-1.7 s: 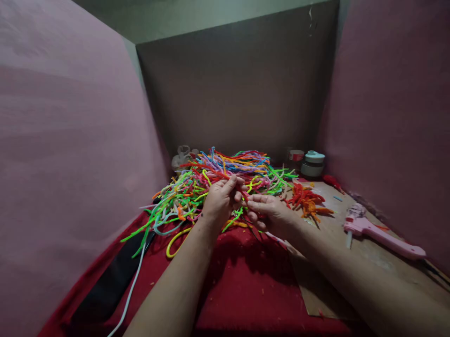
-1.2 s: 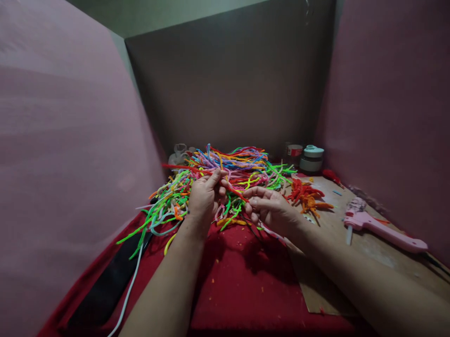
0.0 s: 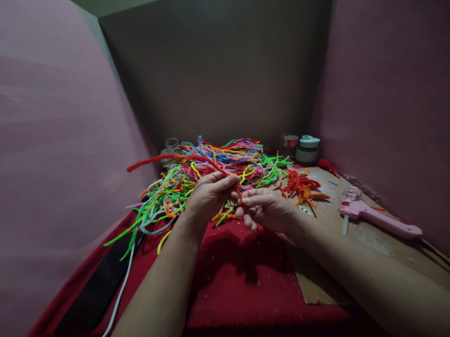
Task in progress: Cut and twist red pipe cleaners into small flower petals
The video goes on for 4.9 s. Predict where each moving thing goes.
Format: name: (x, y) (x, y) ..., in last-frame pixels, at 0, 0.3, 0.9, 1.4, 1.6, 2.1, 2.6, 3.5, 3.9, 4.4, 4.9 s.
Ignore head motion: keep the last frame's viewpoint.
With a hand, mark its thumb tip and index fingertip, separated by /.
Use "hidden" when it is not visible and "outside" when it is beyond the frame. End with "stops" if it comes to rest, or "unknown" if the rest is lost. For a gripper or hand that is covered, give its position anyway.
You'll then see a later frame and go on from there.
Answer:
red pipe cleaner: (191, 158) (207, 156) (230, 158) (223, 172) (219, 174) (220, 174) (217, 166) (204, 186) (201, 190) (189, 211) (207, 176)
scissors with red and yellow handles: (166, 240) (166, 240) (166, 240) (166, 240) (166, 240) (186, 236) (199, 243) (215, 235) (214, 235) stops
left hand: (238, 179)/(237, 181) (237, 177)/(233, 188) (245, 187)/(238, 201) (231, 176)/(228, 189) (202, 198)/(200, 203) (174, 246)/(181, 237) (192, 251)/(200, 228) (202, 242)/(213, 221) (198, 244)/(211, 222) (194, 247)/(209, 225) (201, 245)/(210, 222)
right hand: (243, 202)/(241, 203) (241, 200)/(243, 203) (236, 204)/(238, 210) (240, 199)/(241, 199) (242, 197)/(244, 197) (245, 195)/(245, 195) (247, 198)/(246, 196) (248, 208)/(245, 206) (247, 209)/(248, 209) (244, 209)/(247, 212) (244, 206)/(245, 207)

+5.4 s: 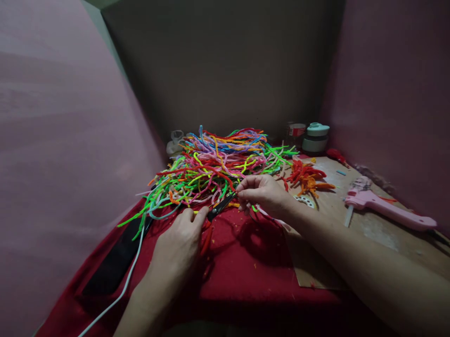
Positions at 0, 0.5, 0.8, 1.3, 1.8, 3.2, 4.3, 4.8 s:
red pipe cleaner: (204, 171) (208, 177) (210, 178) (212, 181) (214, 180) (227, 178) (225, 173) (225, 180)
left hand: (196, 233)/(206, 209) (195, 232)/(206, 211) (194, 233)/(206, 211) (194, 232)/(206, 212) (199, 228)/(206, 213) (213, 164)/(219, 172) (192, 167)/(196, 174) (217, 174)/(220, 180)
right hand: (240, 197)/(239, 194) (238, 196)/(241, 191) (237, 194)/(243, 182) (238, 194)/(244, 179) (238, 191)/(245, 179) (246, 185)/(241, 186) (253, 179)/(255, 183) (240, 192)/(239, 189)

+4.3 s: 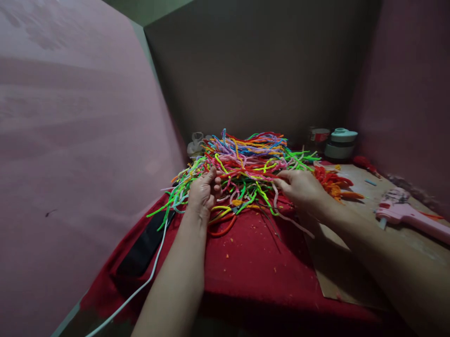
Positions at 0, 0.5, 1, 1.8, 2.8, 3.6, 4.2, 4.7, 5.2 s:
red pipe cleaner: (246, 174) (247, 181) (246, 182) (250, 185) (256, 176) (254, 181) stops
scissors with red and yellow handles: (226, 214) hidden hidden hidden (218, 215) (234, 217) stops
left hand: (215, 166)/(218, 173) (239, 175)/(242, 180) (254, 184)/(254, 185) (245, 179)/(245, 178) (207, 222)/(208, 216) (221, 229)/(220, 229) (217, 226)/(220, 226) (223, 228)/(223, 228) (218, 227)/(221, 227)
right hand: (274, 181)/(275, 186) (262, 193)/(260, 191) (257, 193)/(256, 196) (259, 195)/(259, 193) (264, 188)/(264, 187) (262, 192)/(262, 191) (261, 195)/(262, 194) (263, 195)/(264, 195) (264, 198)/(265, 199)

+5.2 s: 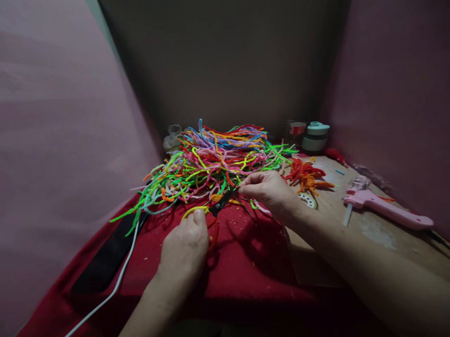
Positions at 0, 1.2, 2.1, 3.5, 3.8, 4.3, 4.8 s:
scissors with red and yellow handles: (213, 213) (215, 222) (215, 220) (200, 207) (194, 210) (182, 214) (182, 214)
left hand: (195, 227)/(200, 227) (202, 234)/(206, 235) (201, 233)/(207, 232) (196, 212)/(189, 215) (226, 193)/(228, 190) (234, 169)/(239, 179) (226, 171)/(227, 170)
right hand: (242, 193)/(242, 194) (243, 197)/(247, 197) (242, 198)/(247, 198) (240, 189)/(240, 188) (237, 191)/(237, 192) (239, 185)/(244, 189) (239, 184)/(240, 189)

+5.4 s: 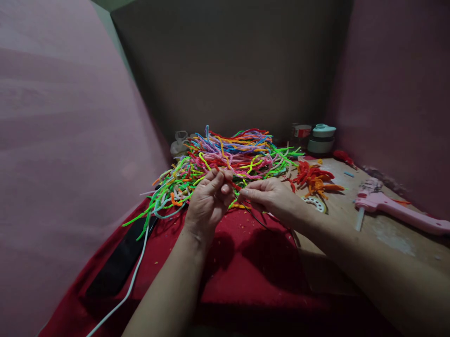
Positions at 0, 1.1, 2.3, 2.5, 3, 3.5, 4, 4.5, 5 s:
red pipe cleaner: (231, 183) (234, 189) (212, 199) (211, 195) (216, 179) (207, 173) (224, 180) (224, 183) (232, 177)
left hand: (224, 174)/(222, 174) (232, 175)/(234, 174) (177, 170)/(179, 172) (172, 171)/(175, 171) (199, 168)/(204, 165) (233, 177)/(232, 173) (242, 181)/(237, 185) (246, 186)/(241, 188) (243, 184)/(242, 188)
right hand: (241, 192)/(246, 205) (236, 196)/(242, 211) (239, 217)/(234, 223) (239, 205)/(238, 215) (246, 192)/(246, 202) (247, 180)/(244, 183) (249, 175)/(251, 181) (247, 178)/(248, 186) (240, 192)/(244, 198)

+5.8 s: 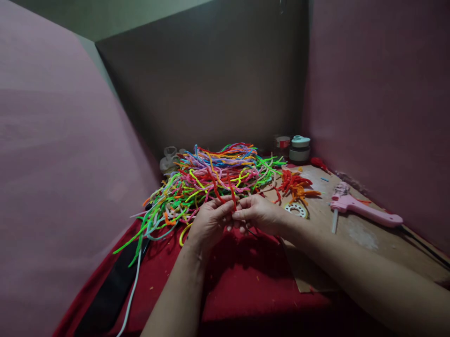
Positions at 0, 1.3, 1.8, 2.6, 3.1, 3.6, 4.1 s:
left hand: (236, 203)/(237, 202) (232, 200)/(229, 205) (227, 196)/(223, 209) (228, 199)/(226, 205) (231, 199)/(223, 210) (229, 199)/(223, 202) (232, 200)/(228, 204)
right hand: (232, 217)/(238, 219) (235, 213)/(239, 207) (229, 215)/(238, 217) (232, 209)/(236, 216) (229, 216)/(240, 221) (230, 214)/(237, 218) (233, 213)/(237, 216)

